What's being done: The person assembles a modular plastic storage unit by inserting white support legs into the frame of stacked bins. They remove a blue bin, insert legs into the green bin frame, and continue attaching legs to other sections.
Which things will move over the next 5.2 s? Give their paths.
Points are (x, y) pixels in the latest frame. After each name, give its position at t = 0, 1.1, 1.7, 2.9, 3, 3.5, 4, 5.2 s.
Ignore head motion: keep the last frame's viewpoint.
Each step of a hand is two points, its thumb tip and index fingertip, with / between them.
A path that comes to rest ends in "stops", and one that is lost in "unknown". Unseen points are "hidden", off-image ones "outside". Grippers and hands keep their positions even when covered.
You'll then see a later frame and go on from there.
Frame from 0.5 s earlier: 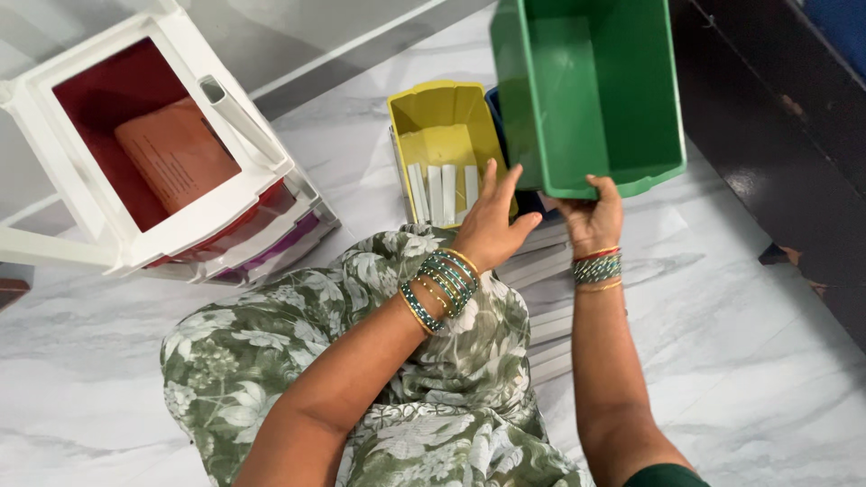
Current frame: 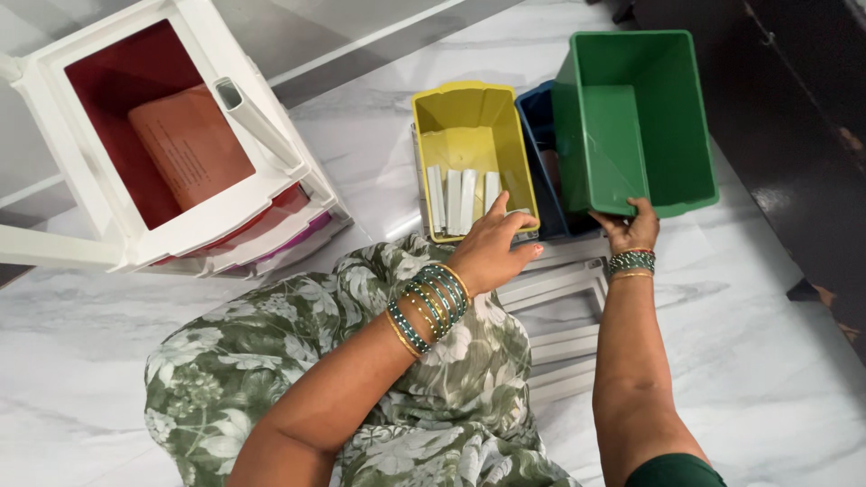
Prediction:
green plastic bin: (636, 124) (601, 157) stops
white plastic support leg: (260, 127) (260, 127) (260, 127) (259, 173) (260, 176) (259, 164) (254, 165) (249, 161)
left hand: (539, 252)/(533, 224) (504, 234)/(506, 225) (298, 218)/(294, 211) (341, 201)/(305, 158) (340, 198)/(307, 156) (335, 191)/(309, 160) stops
right hand: (632, 199)/(627, 190) (604, 223)/(604, 223) (386, 167)/(377, 135) (312, 203)/(292, 159) (313, 203)/(293, 160) (309, 196)/(296, 157) (305, 194)/(293, 155) (302, 191)/(285, 153)

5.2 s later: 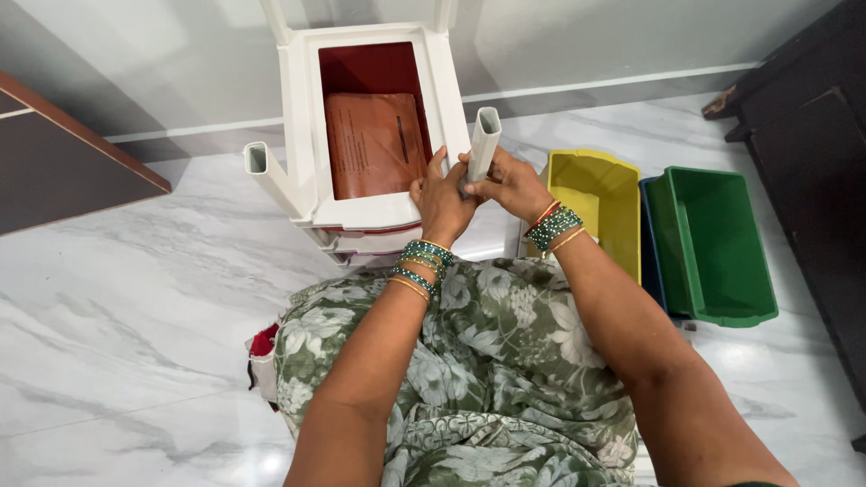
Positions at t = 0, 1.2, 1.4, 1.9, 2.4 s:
white plastic support leg: (480, 152) (572, 131) (604, 157) (577, 270) hidden
left hand: (480, 197)/(469, 163) (548, 193)/(529, 159) (584, 224)/(572, 195) (581, 290)/(572, 278) (567, 280)/(562, 268)
right hand: (471, 190)/(464, 154) (544, 167)/(539, 142) (586, 179)/(580, 174) (566, 253)/(568, 274) (557, 258)/(564, 268)

